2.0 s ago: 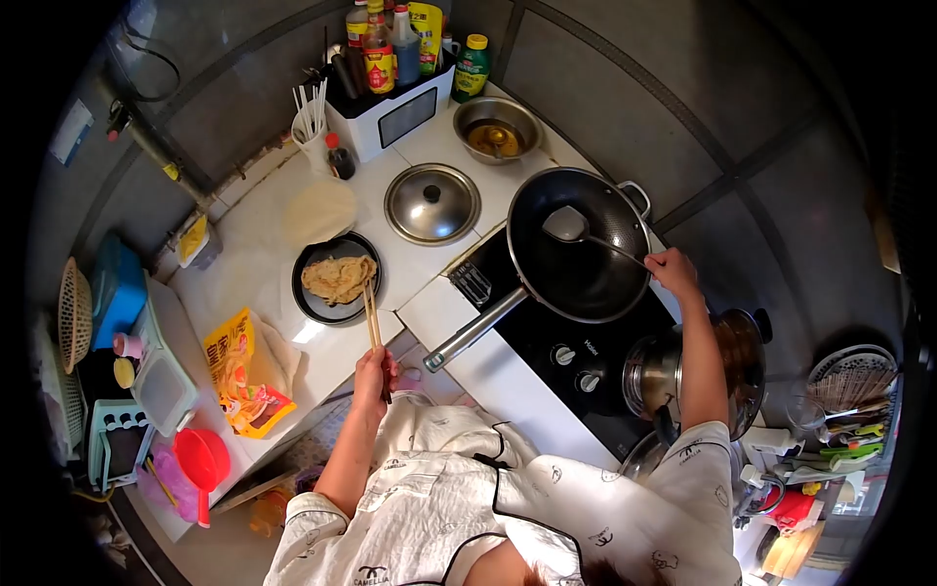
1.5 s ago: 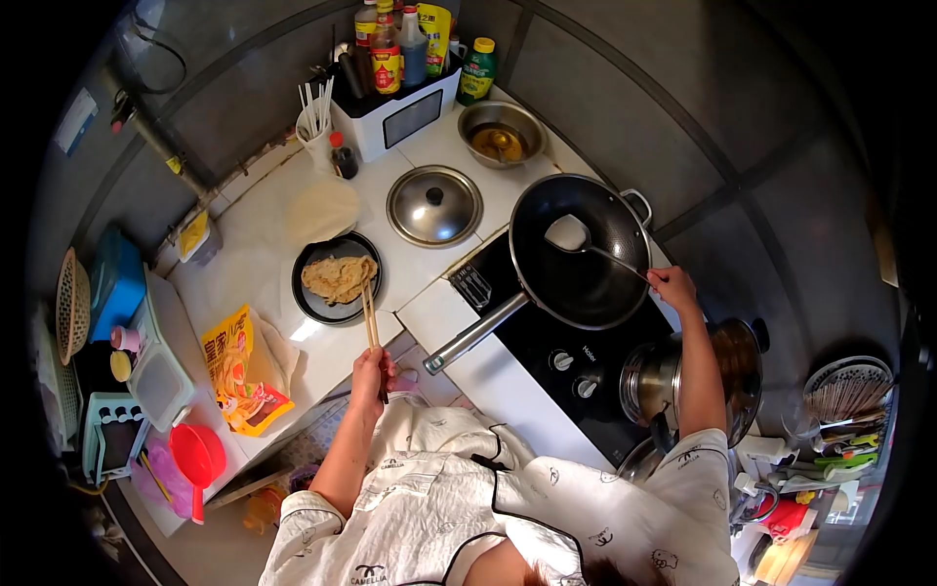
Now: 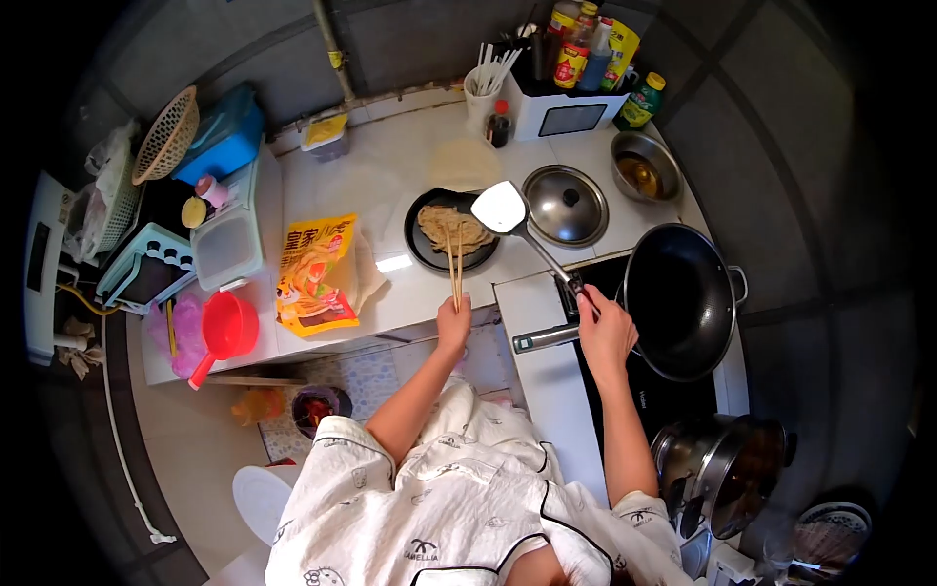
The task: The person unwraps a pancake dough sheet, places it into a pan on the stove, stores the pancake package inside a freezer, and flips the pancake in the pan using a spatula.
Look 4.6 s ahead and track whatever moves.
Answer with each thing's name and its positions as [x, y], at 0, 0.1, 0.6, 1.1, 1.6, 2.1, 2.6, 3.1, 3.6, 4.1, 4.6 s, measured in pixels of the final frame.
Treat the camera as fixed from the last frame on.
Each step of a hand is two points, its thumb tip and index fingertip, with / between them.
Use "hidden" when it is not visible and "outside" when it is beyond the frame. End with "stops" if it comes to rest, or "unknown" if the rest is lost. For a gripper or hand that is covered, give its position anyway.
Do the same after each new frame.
pair of wooden chopsticks: [457, 278] [459, 277] [531, 219] [517, 173] [530, 160] [575, 156] [635, 151] [652, 228] [653, 240] [640, 237] [628, 230]
metal spatula with dark red handle: [536, 246] [534, 243] [553, 195] [543, 160] [554, 151] [588, 151] [654, 161] [663, 243] [661, 252] [651, 250] [641, 244]
small steel ladle: [643, 173] [643, 173] [643, 173] [643, 173] [640, 168] [668, 166] [697, 192] [699, 293] [715, 298] [708, 308] [679, 184]
left hand: [464, 293]/[467, 309] [476, 295]/[480, 319] [535, 243]/[545, 245] [523, 201]/[521, 210] [533, 188]/[532, 199] [572, 183]/[566, 193] [629, 186]/[616, 195] [631, 261]/[623, 265] [627, 272]/[619, 273] [618, 271]/[610, 273] [615, 265]/[604, 275]
right hand: [580, 298]/[587, 290] [578, 305]/[581, 292] [521, 281]/[539, 255] [629, 194]/[635, 203] [665, 169]/[664, 170] [704, 185]/[703, 187] [749, 251]/[745, 251] [732, 347]/[729, 341] [727, 361]/[727, 354] [726, 364]/[724, 361] [710, 242]/[706, 241]

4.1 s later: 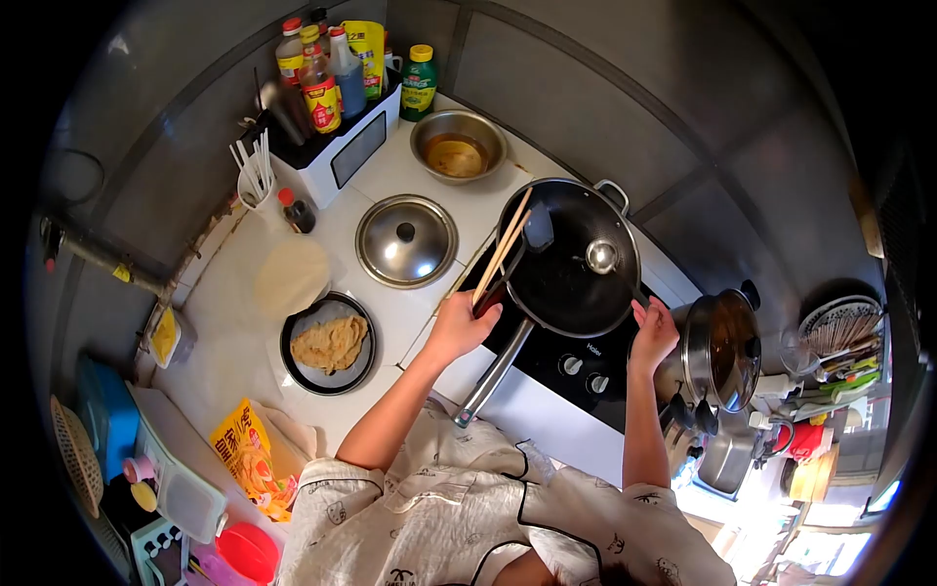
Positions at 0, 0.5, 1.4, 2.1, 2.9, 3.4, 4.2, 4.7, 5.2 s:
pair of wooden chopsticks: [498, 256] [481, 251] [526, 276] [498, 334] [496, 326] [484, 330] [473, 337] [493, 329] [493, 340]
metal spatula with dark red handle: [517, 262] [503, 256] [547, 277] [630, 326] [647, 327] [634, 321] [630, 330] [637, 337] [621, 328]
small steel ladle: [603, 258] [502, 151] [463, 158] stops
left hand: [498, 308]/[492, 312] [491, 296]/[487, 309] [528, 317]/[534, 339] [503, 354]/[501, 376] [506, 347]/[502, 371] [490, 354]/[487, 375] [477, 361]/[477, 364] [492, 358]/[487, 356] [499, 361]/[493, 380]
right hand: [653, 304]/[649, 298] [569, 197]/[562, 195] [559, 309]/[543, 324] [647, 370]/[642, 381] [661, 384]/[654, 378] [651, 379]/[644, 369] [644, 388]/[640, 373] [646, 394]/[641, 382] [629, 389]/[633, 368]

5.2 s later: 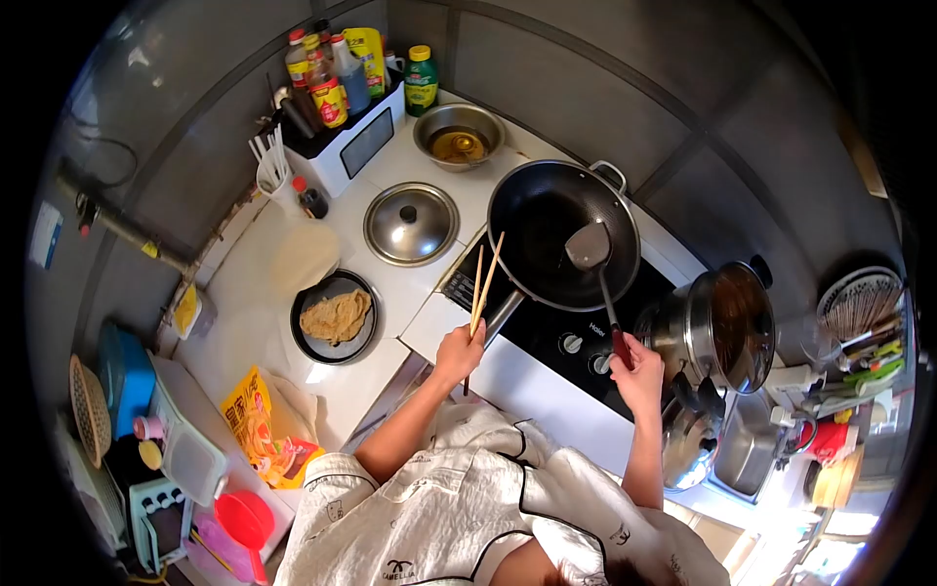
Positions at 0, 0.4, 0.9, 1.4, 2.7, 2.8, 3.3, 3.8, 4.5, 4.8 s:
pair of wooden chopsticks: [479, 305] [446, 310] [495, 298] [479, 253] [436, 192] [422, 180] [424, 156] [406, 158] [251, 298] [247, 288]
metal spatula with dark red handle: [605, 290] [602, 278] [580, 292] [552, 256] [493, 195] [474, 174] [461, 159] [451, 156] stops
clear plastic film sheet: [305, 255] [305, 255] [305, 255] [305, 255] [305, 255] [305, 255] [305, 255] [305, 255] [299, 257] [319, 207]
left hand: [483, 325]/[479, 346] [459, 340]/[473, 335] [495, 336]/[507, 363] [481, 289]/[488, 296] [443, 220]/[451, 223] [431, 205]/[435, 217] [436, 174]/[443, 187] [413, 175]/[426, 195] [262, 307]/[269, 309] [260, 303]/[261, 303]
right hand: [614, 354]/[620, 334] [604, 353]/[612, 327] [564, 332]/[552, 324] [498, 291]/[482, 288] [376, 288]/[376, 284] [390, 297]/[392, 294] [418, 320]/[415, 315] [383, 285]/[383, 283] [281, 291]/[285, 286] [326, 203]/[326, 205]

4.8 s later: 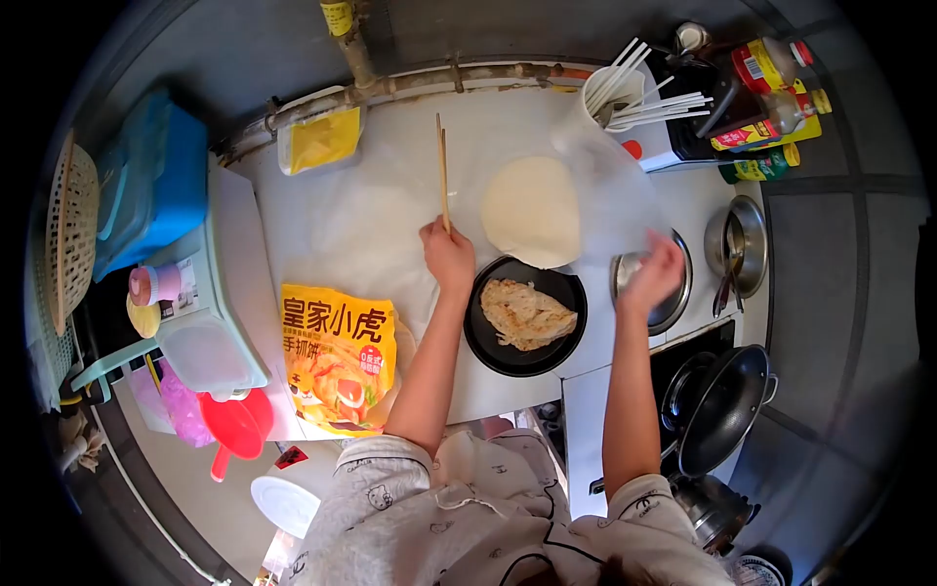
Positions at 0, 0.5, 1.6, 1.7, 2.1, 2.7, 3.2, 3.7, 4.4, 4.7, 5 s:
pair of wooden chopsticks: [444, 183] [487, 160] [396, 282] [451, 302] [585, 391] [643, 428] [660, 437] [679, 413] [702, 417] [699, 418] [686, 407]
round raw pancake dough sheet: [533, 211] [543, 211] [443, 322] [473, 341] [569, 411] [616, 418] [623, 429] [611, 429] [624, 421] [630, 427] [639, 438]
clear plastic film sheet: [611, 183] [664, 229] hidden hidden hidden hidden hidden hidden hidden hidden hidden
clear plastic backing film: [533, 214] [542, 210] [442, 324] [479, 348] [591, 429] [643, 441] [649, 453] [636, 441] [648, 435] [655, 451] [663, 468]
left hand: [451, 223]/[448, 220] [494, 192]/[496, 195] [441, 330]/[448, 339] [483, 362]/[488, 365] [610, 454]/[597, 460] [663, 459]/[633, 481] [671, 466]/[642, 490] [640, 462]/[627, 478] [662, 463]/[651, 473] [659, 461]/[655, 476] [655, 455]/[651, 475]
right hand: [662, 241]/[657, 239] [669, 285]/[665, 284] [454, 368]/[468, 316] [486, 392]/[498, 342] [608, 455]/[612, 418] [647, 455]/[662, 429] [659, 468]/[673, 449] [650, 462]/[660, 442] [663, 444]/[668, 427] [671, 458]/[673, 434] [700, 507]/[697, 495]

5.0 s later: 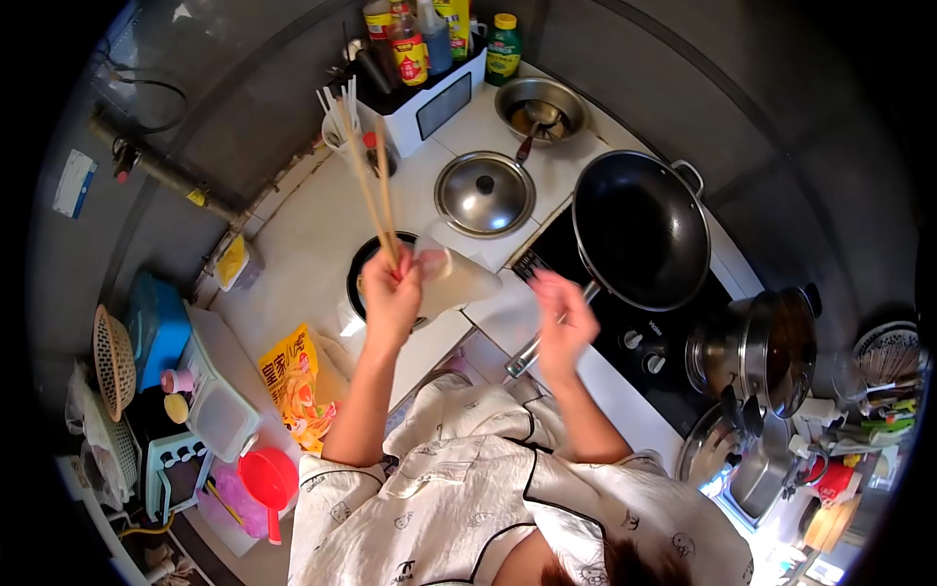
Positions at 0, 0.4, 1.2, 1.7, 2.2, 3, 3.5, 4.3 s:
pair of wooden chopsticks: [381, 212] [364, 224] [347, 299] [303, 319] [274, 306] [282, 292] stops
round raw pancake dough sheet: [454, 278] [441, 274] [412, 361] [369, 360] [312, 329] [326, 292] stops
clear plastic backing film: [448, 272] [435, 269] [404, 350] [356, 358] [310, 320] [331, 287] [339, 277] [342, 276]
left hand: [417, 264]/[405, 274] [409, 263]/[391, 283] [383, 342]/[376, 352] [327, 347]/[313, 365] [287, 318]/[280, 325] [293, 287]/[287, 278] [310, 270]/[307, 265] [312, 275]/[308, 269]
right hand: [551, 283]/[542, 277] [633, 333]/[637, 349] [414, 329]/[417, 311] [384, 338]/[365, 328] [329, 290]/[334, 297] [328, 244]/[327, 233] [322, 236]/[324, 238] [313, 252]/[321, 242]

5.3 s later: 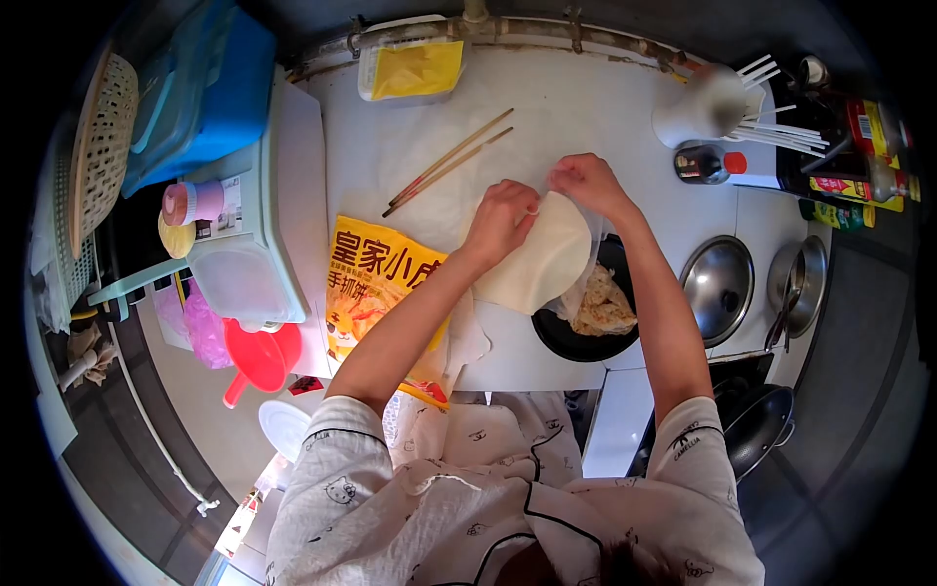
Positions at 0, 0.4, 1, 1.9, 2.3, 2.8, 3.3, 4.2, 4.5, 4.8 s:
round raw pancake dough sheet: [534, 253] [532, 257] [531, 265] [524, 273] [518, 271] [495, 234] [474, 246] [447, 271] [414, 281] [404, 297]
clear plastic backing film: [561, 246] [554, 237] [547, 230] [541, 280] [536, 279] [502, 249] [497, 260] [470, 268] [443, 282] [457, 314]
left hand: [531, 215]/[535, 207] [525, 229]/[537, 204] [511, 260]/[520, 257] [519, 251]/[539, 228] [511, 234]/[519, 225] [506, 244]/[478, 216] [483, 257]/[475, 238] [390, 269]/[419, 228] [360, 263]/[398, 222] [363, 277]/[408, 240]
right hand: [553, 178]/[553, 180] [558, 175]/[557, 177] [564, 176]/[565, 175] [565, 246]/[564, 235] [555, 255]/[555, 242] [521, 274]/[520, 255] [491, 300]/[493, 275] [545, 294]/[533, 291] [507, 291]/[515, 259] [481, 235]/[485, 233]

